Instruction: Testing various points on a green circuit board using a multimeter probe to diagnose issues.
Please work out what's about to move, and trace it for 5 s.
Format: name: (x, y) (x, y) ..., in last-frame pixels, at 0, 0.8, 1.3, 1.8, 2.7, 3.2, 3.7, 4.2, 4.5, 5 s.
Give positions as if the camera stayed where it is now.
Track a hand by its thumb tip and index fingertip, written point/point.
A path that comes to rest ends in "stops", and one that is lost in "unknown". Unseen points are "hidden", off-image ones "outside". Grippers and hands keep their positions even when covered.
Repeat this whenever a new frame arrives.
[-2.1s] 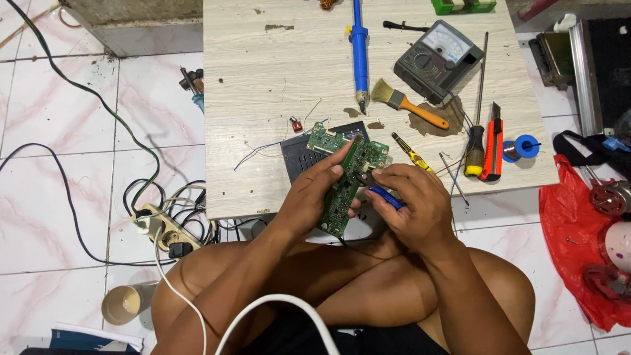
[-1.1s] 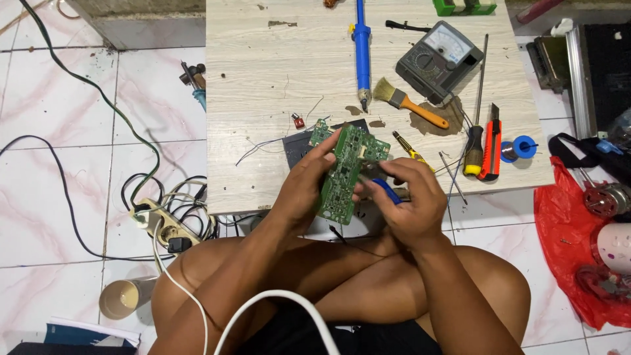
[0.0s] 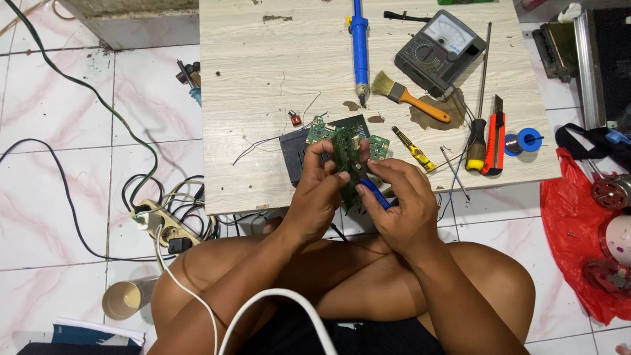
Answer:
blue-handled cutting pliers: (372, 189) (370, 187) (369, 184) (370, 184) (373, 184) (376, 185) (373, 180) (431, 155) (433, 146) (425, 142)
left hand: (348, 174)/(337, 139) (345, 173)/(334, 146) (349, 173)/(337, 145) (352, 174)/(339, 147) (354, 173)/(341, 143) (353, 174)/(344, 146) (352, 169)/(340, 140) (336, 161)/(332, 135) (334, 161)/(334, 140) (340, 177)/(343, 142)
right hand: (360, 184)/(370, 164) (358, 181)/(364, 164) (357, 181)/(363, 163) (359, 183)/(364, 168) (361, 183)/(367, 166) (363, 185)/(367, 175) (362, 185)/(365, 174) (418, 158)/(430, 140) (423, 154)/(433, 137) (418, 150)/(428, 133)

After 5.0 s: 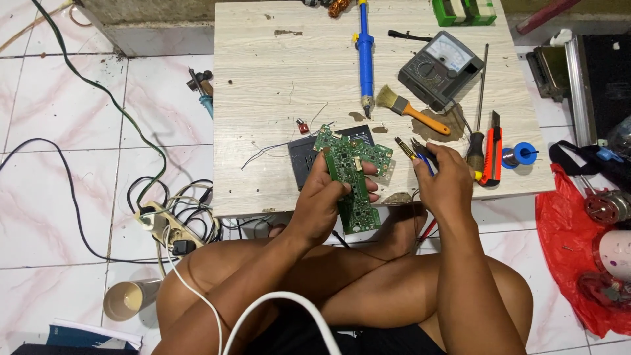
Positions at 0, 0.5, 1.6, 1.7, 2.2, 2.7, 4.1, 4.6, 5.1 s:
blue-handled cutting pliers: (424, 156) (432, 151) (385, 197) (385, 199) (383, 200) (378, 200) (365, 196) (364, 195) (376, 181)
left hand: (346, 185)/(349, 152) (338, 177)/(343, 152) (334, 158)/(356, 156) (339, 159)/(359, 162) (345, 160)/(361, 155) (339, 162)/(362, 167) (333, 162)/(354, 155) (329, 158)/(352, 155) (325, 153)/(353, 155)
right hand: (418, 163)/(427, 147) (422, 155)/(435, 139) (373, 199)/(380, 173) (370, 200)/(378, 175) (366, 198)/(372, 176) (365, 197)/(367, 181) (350, 191)/(357, 179) (349, 190)/(356, 174) (360, 183)/(361, 167)

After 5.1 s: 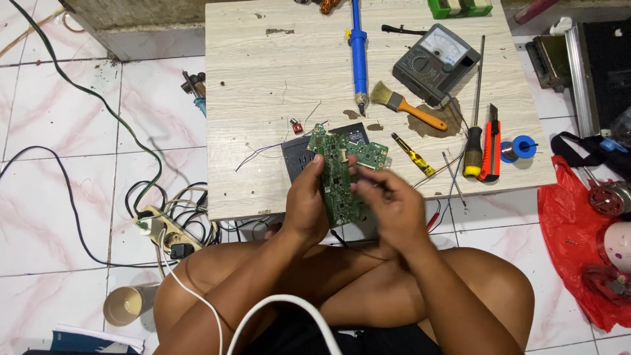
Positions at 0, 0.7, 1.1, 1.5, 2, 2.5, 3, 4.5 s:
long green circuit board: (338, 181) (336, 179) (332, 178) (328, 177) (315, 166) (294, 150) (312, 161) (333, 174)
blue-handled cutting pliers: (371, 182) (429, 149) (426, 152) (431, 155) stops
black multimeter probe: hidden (338, 238) (338, 238) (338, 238) (338, 238) (338, 238) hidden (370, 214)
left hand: (319, 155)/(348, 156) (328, 164)/(340, 153) (327, 175)/(331, 149) (320, 172)/(325, 149) (314, 166)/(314, 143) (288, 147)/(285, 127) (282, 149)/(309, 131) (312, 150)/(346, 149)
right hand: (355, 184)/(356, 168) (419, 151)/(432, 137) (407, 154)/(423, 136) (392, 168)/(399, 154) (431, 159)/(437, 147) (398, 189)/(397, 183) (333, 245)/(337, 240) (356, 206)/(357, 204)

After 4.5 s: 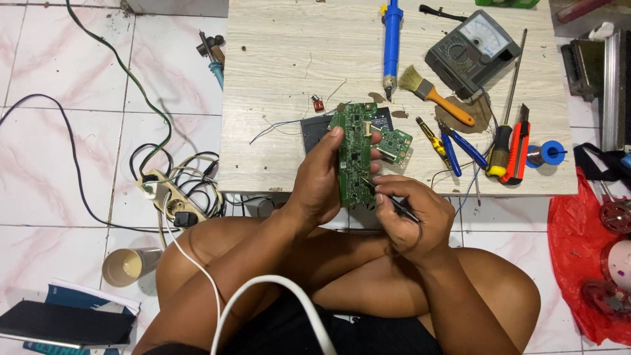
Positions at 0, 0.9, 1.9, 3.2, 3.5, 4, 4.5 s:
long green circuit board: (355, 155) (357, 156) (361, 155) (363, 142) (367, 142) (364, 138) (365, 132)
black multimeter probe: (394, 202) (403, 197) (470, 197) (421, 177) (413, 177) (418, 172) (429, 169)
left hand: (337, 126)/(372, 129) (337, 128)/(375, 130) (330, 124)/(370, 124) (341, 125)/(361, 103) (347, 123)/(371, 108) (344, 123)/(372, 114) (351, 121)/(371, 97)
right hand: (377, 191)/(378, 189) (389, 186)/(388, 185) (447, 189)/(450, 183) (403, 177)/(407, 171) (393, 175)/(399, 173) (393, 169)/(388, 170) (396, 173)/(405, 160)

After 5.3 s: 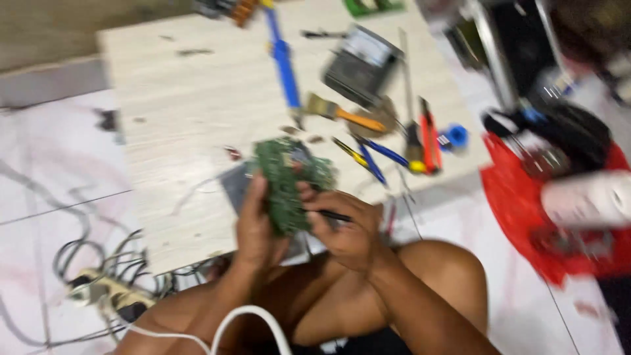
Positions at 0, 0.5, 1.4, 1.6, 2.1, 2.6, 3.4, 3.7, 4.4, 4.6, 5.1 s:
black multimeter probe: (331, 214) (337, 213) (335, 212) (334, 211) (329, 213) (326, 215) (320, 217) (325, 215) (338, 200) (336, 200) (343, 199)
left hand: (252, 173)/(281, 160) (258, 181)/(275, 155) (257, 182)/(280, 157) (256, 183)/(279, 158) (256, 183)/(280, 158) (255, 182)/(276, 158) (255, 183)/(275, 158) (251, 182)/(272, 156) (300, 200)/(294, 191) stops
right hand: (307, 212)/(304, 207) (316, 210)/(315, 207) (313, 212)/(312, 210) (311, 207)/(309, 206) (308, 210)/(309, 209) (299, 212)/(301, 210) (295, 209)/(298, 206) (300, 212)/(301, 210) (321, 200)/(320, 193) (319, 200)/(319, 193) (329, 193)/(329, 192)

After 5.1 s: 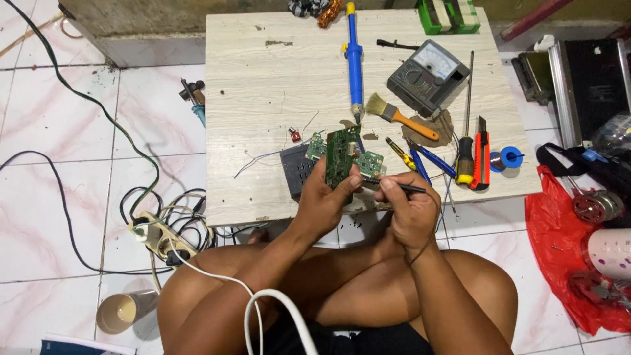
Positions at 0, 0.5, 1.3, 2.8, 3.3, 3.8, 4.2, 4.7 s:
long green circuit board: (341, 164) (302, 147) (315, 159) (341, 179) (338, 178) (329, 155) (357, 158) (291, 140)
black multimeter probe: (400, 186) (500, 159) (382, 184) stops
red multimeter probe: hidden (421, 229) (421, 229) hidden hidden (506, 173) (506, 182) (433, 164)
left hand: (359, 178)/(357, 172) (325, 148)/(317, 137) (327, 163)/(333, 143) (327, 156)/(363, 162) (326, 157)/(362, 157) (311, 152)/(341, 131) (335, 152)/(365, 140) (293, 141)/(295, 129)
right hand: (385, 181)/(384, 180) (489, 151)/(496, 134) (455, 157)/(458, 147) (388, 224)/(389, 195) (605, 174)/(552, 162) (595, 186)/(515, 163) (495, 170)/(501, 167) (412, 162)/(413, 151)

